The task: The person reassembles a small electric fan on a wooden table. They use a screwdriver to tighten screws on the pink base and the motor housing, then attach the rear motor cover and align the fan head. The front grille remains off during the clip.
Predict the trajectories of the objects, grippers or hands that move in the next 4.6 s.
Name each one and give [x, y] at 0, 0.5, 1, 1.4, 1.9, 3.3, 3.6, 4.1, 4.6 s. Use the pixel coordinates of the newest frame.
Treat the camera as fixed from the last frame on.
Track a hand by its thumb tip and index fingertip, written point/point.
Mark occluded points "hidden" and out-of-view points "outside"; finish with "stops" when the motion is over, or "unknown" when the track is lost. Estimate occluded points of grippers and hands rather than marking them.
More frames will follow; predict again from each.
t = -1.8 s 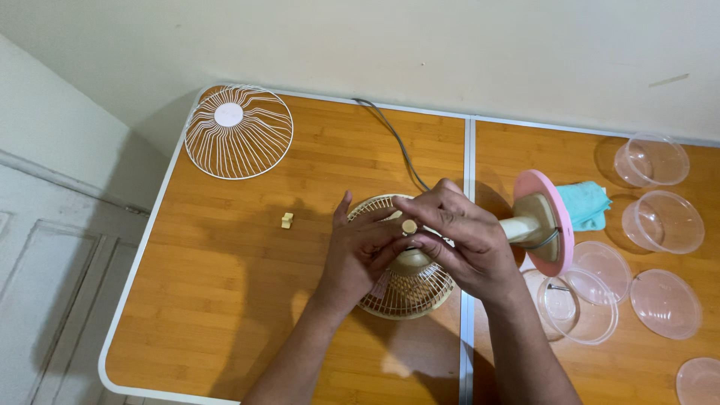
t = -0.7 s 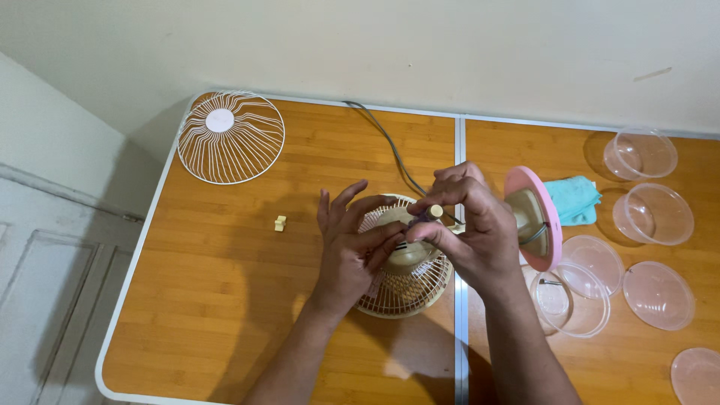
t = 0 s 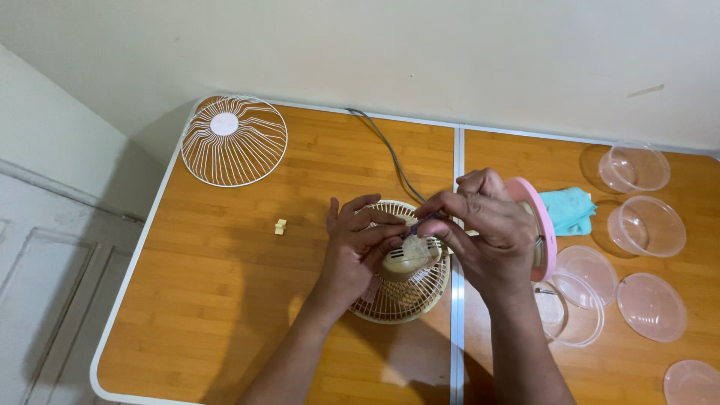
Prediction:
purple-handled screwdriver: [416, 226] [411, 220] [409, 216] [404, 213] [403, 224] [399, 227] [393, 230] [402, 230] [414, 228]
right hand: [415, 229]/[424, 204] [414, 226]/[407, 196] [387, 230]/[412, 204] [401, 231]/[414, 182] [389, 238]/[408, 214] [392, 252]/[394, 208] [391, 248]/[391, 218] [395, 242]/[386, 216] [399, 238]/[401, 216]

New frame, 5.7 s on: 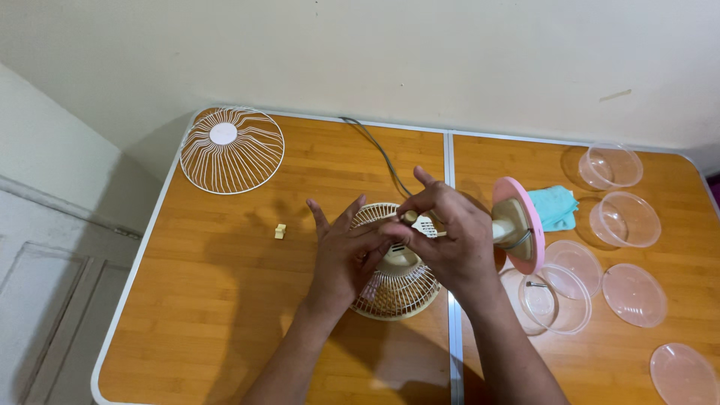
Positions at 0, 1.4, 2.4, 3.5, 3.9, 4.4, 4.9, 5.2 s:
purple-handled screwdriver: [407, 220] [472, 316] [469, 362] [491, 387] stops
small cream and pink electric fan: [403, 256] [403, 256] [403, 256] [420, 245] [425, 247] [459, 250] [502, 214] [498, 181]
left hand: [393, 244]/[404, 229] [395, 313]/[393, 303] [405, 360]/[408, 351] [331, 282]/[334, 222] [339, 275]/[348, 232] [356, 313]/[358, 269] [423, 295]/[433, 256] [408, 261]/[410, 216]
right hand: [385, 227]/[407, 208] [476, 319]/[483, 297] [471, 359]/[474, 341] [422, 330]/[434, 278] [429, 318]/[436, 270] [489, 306]/[499, 263] [551, 246]/[551, 218] [553, 233]/[534, 223]

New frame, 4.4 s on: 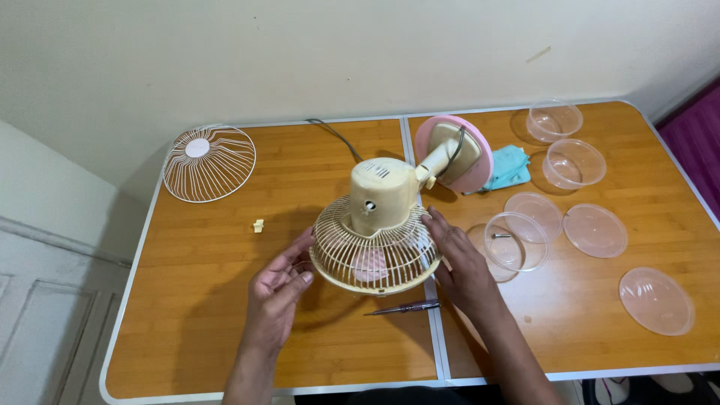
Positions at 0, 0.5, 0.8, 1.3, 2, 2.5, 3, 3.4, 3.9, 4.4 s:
small cream and pink electric fan: [390, 209] [407, 166] [419, 146] [416, 148] [416, 119] [415, 110] [405, 100] [380, 105] [391, 118] [392, 120]
left hand: [309, 278]/[308, 241] [343, 241]/[338, 203] [330, 217]/[317, 175] [356, 208]/[341, 172] [358, 212]/[336, 168] [386, 236]/[386, 238] [351, 217]/[359, 209] [370, 221]/[357, 184] [369, 216]/[369, 189] [364, 211]/[369, 186]
right hand: [432, 258]/[427, 215] [466, 191]/[460, 166] [471, 181]/[456, 177] [465, 179]/[449, 175] [463, 138]/[442, 140] [456, 132]/[434, 138] [453, 107]/[434, 115] [431, 94]/[418, 97] [435, 97]/[425, 99] [416, 159]/[424, 151]

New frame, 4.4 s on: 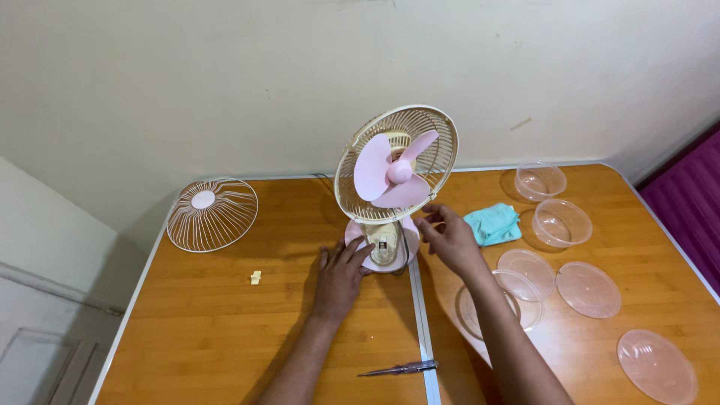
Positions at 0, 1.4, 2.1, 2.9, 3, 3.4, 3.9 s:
small cream and pink electric fan: [395, 183] [393, 186] [354, 186] [389, 209] [387, 209] [387, 209] [381, 213]
left hand: [367, 269]/[372, 245] [394, 221]/[384, 204] [383, 234]/[377, 224] [385, 244]/[380, 229] [386, 247]/[381, 230] [345, 260]/[342, 217] [329, 226]/[351, 212]
right hand: [418, 221]/[425, 213] [412, 254]/[421, 247] [427, 233]/[433, 217] [409, 243]/[425, 211] [412, 242]/[437, 203] [424, 234]/[452, 197] [414, 247]/[453, 205]

